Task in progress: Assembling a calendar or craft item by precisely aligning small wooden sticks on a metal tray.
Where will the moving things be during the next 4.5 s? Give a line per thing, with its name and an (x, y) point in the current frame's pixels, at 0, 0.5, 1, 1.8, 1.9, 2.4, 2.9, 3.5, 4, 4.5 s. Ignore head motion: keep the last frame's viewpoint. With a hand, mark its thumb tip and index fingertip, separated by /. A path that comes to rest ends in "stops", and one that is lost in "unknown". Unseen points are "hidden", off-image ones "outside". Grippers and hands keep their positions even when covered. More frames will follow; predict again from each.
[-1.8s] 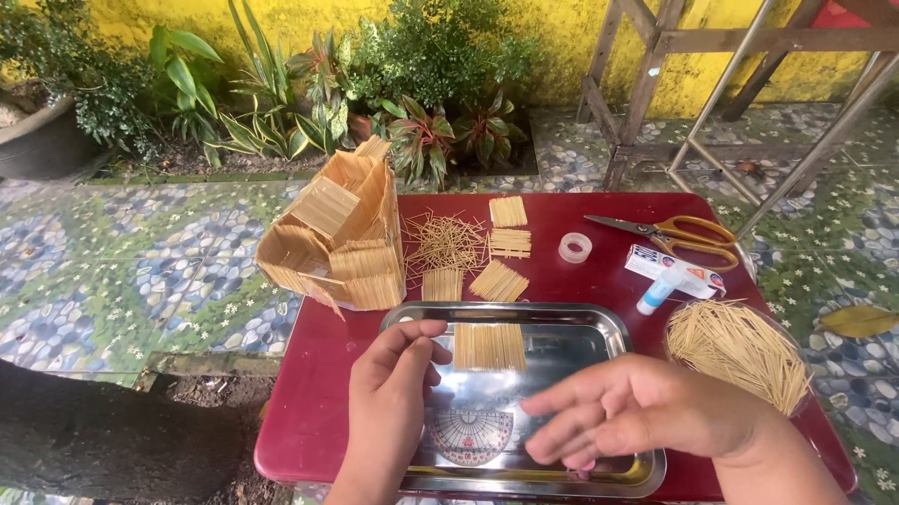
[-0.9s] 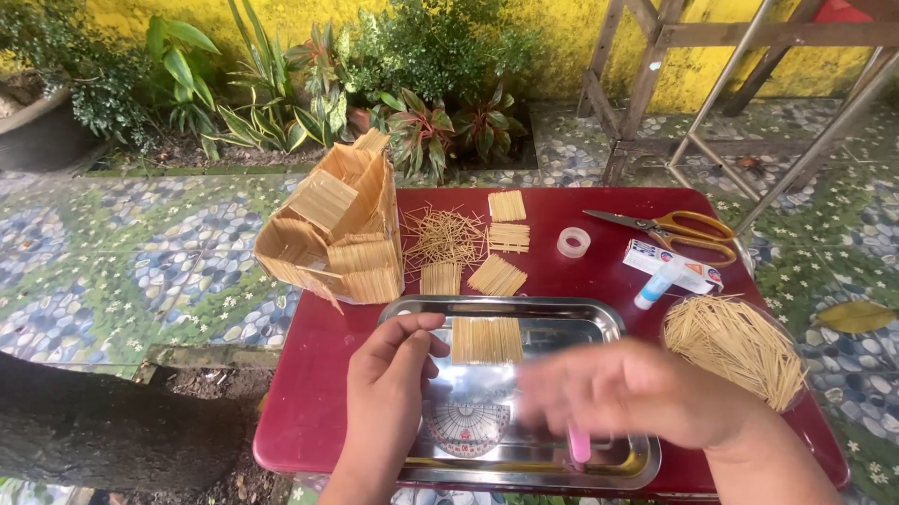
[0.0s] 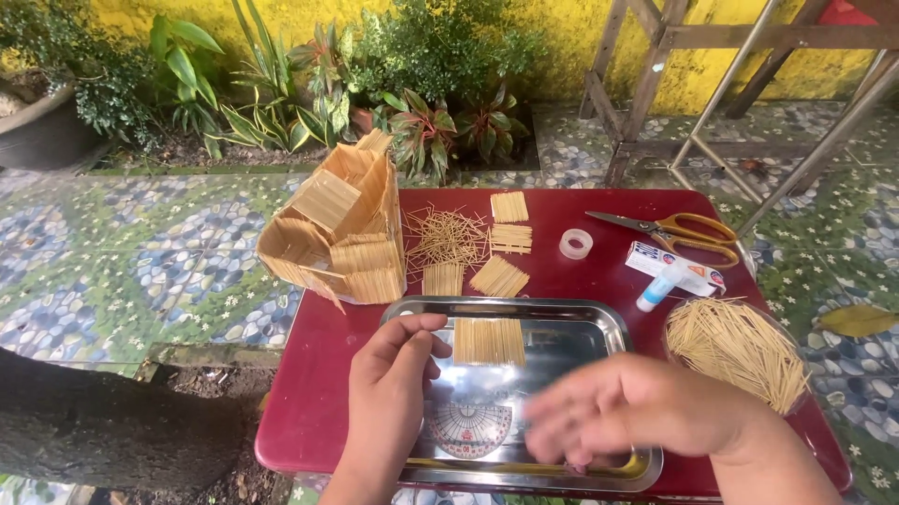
right hand: (578, 436)/(520, 414) (587, 321)/(574, 275) (604, 300)/(599, 296) (535, 372)/(521, 345) (532, 372)/(521, 343) (531, 370)/(525, 338) (584, 299)/(584, 300) (587, 297)/(573, 313) (554, 336)/(547, 299) (532, 363)/(517, 301)

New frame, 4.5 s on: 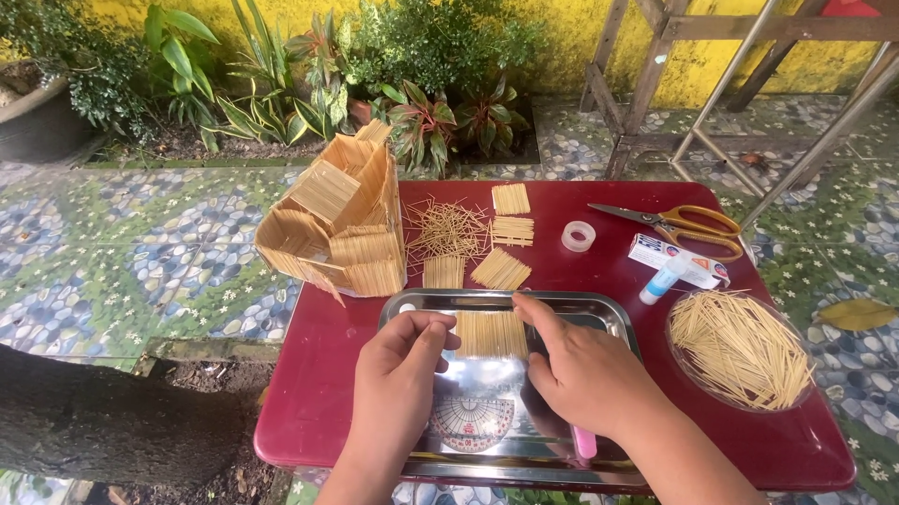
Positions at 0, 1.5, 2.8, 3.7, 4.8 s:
left hand: (436, 326)/(455, 326) (436, 327)/(455, 326) (438, 328)/(455, 327) (434, 328)/(455, 327) (398, 321)/(425, 335)
right hand: (535, 358)/(520, 295) (546, 364)/(513, 308) (544, 365)/(511, 310) (545, 367)/(510, 306) (610, 299)/(586, 330)

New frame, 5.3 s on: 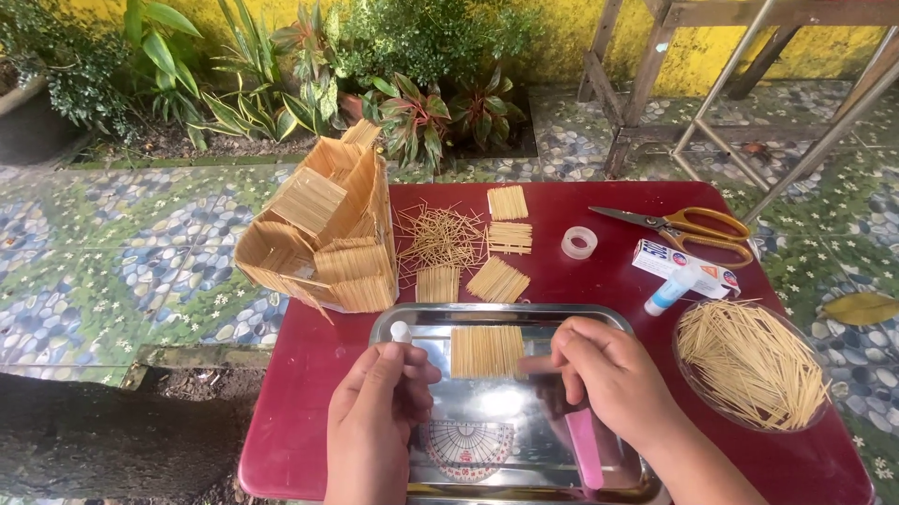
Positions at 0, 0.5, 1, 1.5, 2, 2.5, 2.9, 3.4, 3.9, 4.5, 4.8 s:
right hand: (562, 333)/(563, 375) (552, 333)/(559, 376) (548, 335)/(555, 373) (543, 328)/(551, 369) (544, 320)/(545, 360) (565, 320)/(557, 359) (547, 326)/(547, 365) (550, 326)/(547, 365) (627, 302)/(608, 324) (613, 304)/(593, 327) (610, 306)/(590, 327)

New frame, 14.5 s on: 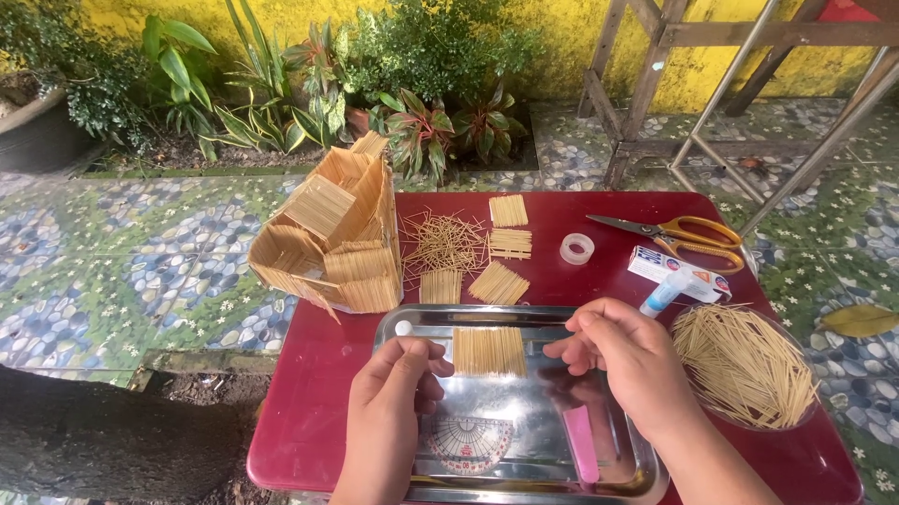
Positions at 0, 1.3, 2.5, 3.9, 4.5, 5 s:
right hand: (583, 317)/(571, 338) (577, 323)/(562, 339) (545, 332)/(535, 356) (538, 332)/(525, 356) (544, 338)/(531, 361) (542, 339)/(529, 362)

